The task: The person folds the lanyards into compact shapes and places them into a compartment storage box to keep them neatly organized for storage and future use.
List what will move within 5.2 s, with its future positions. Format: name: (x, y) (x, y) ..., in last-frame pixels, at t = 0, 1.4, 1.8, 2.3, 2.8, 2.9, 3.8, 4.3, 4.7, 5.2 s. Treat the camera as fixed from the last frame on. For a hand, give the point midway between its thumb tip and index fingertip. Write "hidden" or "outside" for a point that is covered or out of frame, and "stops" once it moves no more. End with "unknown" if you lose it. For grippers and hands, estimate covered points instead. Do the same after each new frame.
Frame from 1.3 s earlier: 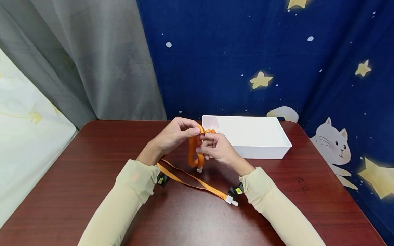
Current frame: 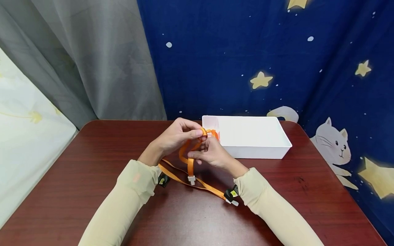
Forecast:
orange lanyard with white clip: (192, 152) (192, 142) (197, 138) (203, 136) (208, 136) (209, 136) (214, 137) (215, 137) (218, 136) (220, 135)
left hand: (201, 134) (185, 123) (181, 117) (183, 124) (190, 131) (192, 133) (205, 144) (209, 146) stops
right hand: (185, 154) (188, 154) (197, 149) (202, 143) (206, 141) (206, 139) (211, 130) (214, 130) (216, 127) (219, 123)

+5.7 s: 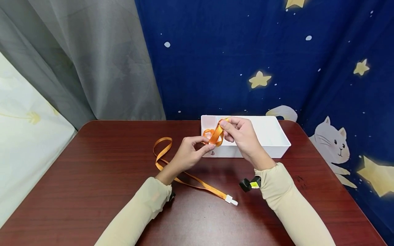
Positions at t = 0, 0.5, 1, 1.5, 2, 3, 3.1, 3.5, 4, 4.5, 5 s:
orange lanyard with white clip: (217, 134) (216, 134) (214, 126) (215, 123) (214, 123) (208, 128) (207, 128) (206, 129) (205, 130) (204, 132) (205, 134)
left hand: (211, 147) (207, 145) (205, 139) (205, 138) (205, 137) (203, 136) (202, 136) (201, 136) (200, 137) (205, 138) (205, 139)
right hand: (217, 124) (218, 125) (224, 111) (227, 111) (221, 114) (202, 138) (201, 140) (199, 144) (199, 148) (202, 152) (203, 153)

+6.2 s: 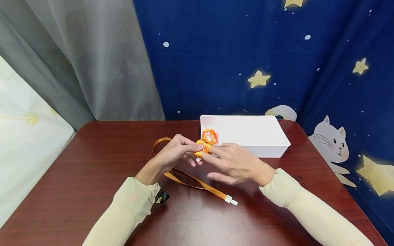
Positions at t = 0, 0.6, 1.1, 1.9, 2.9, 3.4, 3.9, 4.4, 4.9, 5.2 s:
orange lanyard with white clip: (203, 148) (201, 148) (204, 139) (197, 128) (212, 128) (218, 128) (224, 131) (226, 132) stops
left hand: (201, 150) (200, 149) (201, 143) (198, 131) (212, 130) (217, 131) (221, 133) (223, 134) (226, 134) (228, 133)
right hand: (199, 166) (204, 159) (208, 138) (225, 127) (237, 134) stops

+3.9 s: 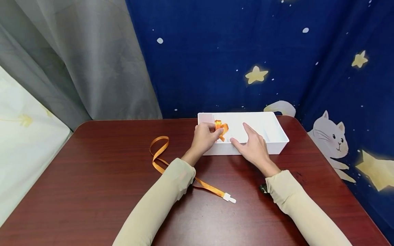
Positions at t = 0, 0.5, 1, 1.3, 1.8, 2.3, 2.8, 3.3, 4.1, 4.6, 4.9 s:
left hand: (218, 131) (221, 132) (224, 132) (226, 131) (224, 127) (216, 121) (200, 118) (193, 130) (183, 155) (180, 168) (178, 173)
right hand: (235, 131) (235, 131) (234, 131) (234, 131) (234, 131) (233, 132) (232, 129) (218, 133) (200, 156) (191, 171) (189, 174)

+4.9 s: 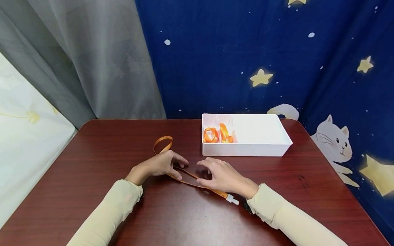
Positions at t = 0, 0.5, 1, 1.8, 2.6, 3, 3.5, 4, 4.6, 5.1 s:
orange lanyard with white clip: (187, 178) (187, 178) (186, 179) (187, 176) (190, 166) (191, 157) (194, 150) (195, 143) (197, 136) (197, 137)
left hand: (182, 172) (181, 175) (180, 174) (180, 178) (182, 171) (183, 162) (187, 154) (192, 144) (194, 136) (194, 136)
right hand: (193, 174) (193, 183) (192, 184) (196, 179) (203, 167) (207, 160) (205, 153) (203, 152) (207, 148) (209, 147)

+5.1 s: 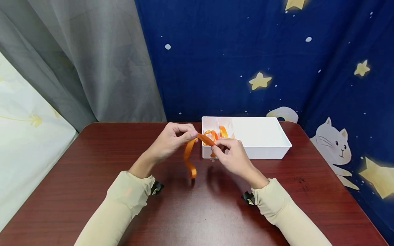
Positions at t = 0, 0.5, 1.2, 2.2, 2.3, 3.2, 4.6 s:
left hand: (193, 138) (195, 129) (200, 123) (203, 117) (203, 117) (197, 112) (189, 117)
right hand: (209, 149) (204, 153) (200, 149) (195, 147) stops

